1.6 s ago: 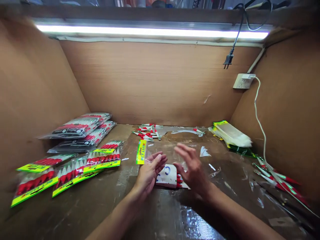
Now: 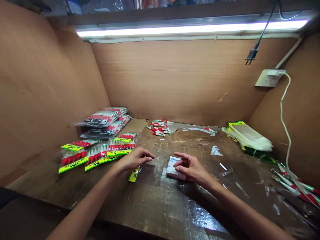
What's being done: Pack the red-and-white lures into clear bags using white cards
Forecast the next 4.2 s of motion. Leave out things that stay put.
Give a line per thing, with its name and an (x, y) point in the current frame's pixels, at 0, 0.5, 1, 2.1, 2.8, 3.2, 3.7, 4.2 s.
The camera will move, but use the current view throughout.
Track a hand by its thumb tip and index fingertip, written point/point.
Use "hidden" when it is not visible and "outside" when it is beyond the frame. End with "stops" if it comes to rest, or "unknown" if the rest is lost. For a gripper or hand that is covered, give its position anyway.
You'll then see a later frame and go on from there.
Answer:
clear bag with yellow header: (146, 172) (144, 177) (146, 170) (151, 171) (154, 175) (156, 175) (154, 165) (156, 171)
white card holding red-and-white lures: (177, 169) (177, 169) (188, 167) (183, 169) (185, 173) (183, 169) (186, 171) (183, 174)
left hand: (153, 159)/(154, 159) (156, 167)/(153, 170) (156, 158)/(158, 160) (161, 160)/(164, 161) (163, 164)/(167, 162) (165, 164)/(170, 158) (177, 178)/(177, 177) (179, 188)/(184, 190)
right hand: (177, 168)/(175, 154) (175, 162)/(175, 148) (194, 171)/(184, 165) (200, 183)/(185, 157) (207, 186)/(188, 160) (200, 182)/(186, 157) (197, 184)/(185, 159) (193, 190)/(180, 170)

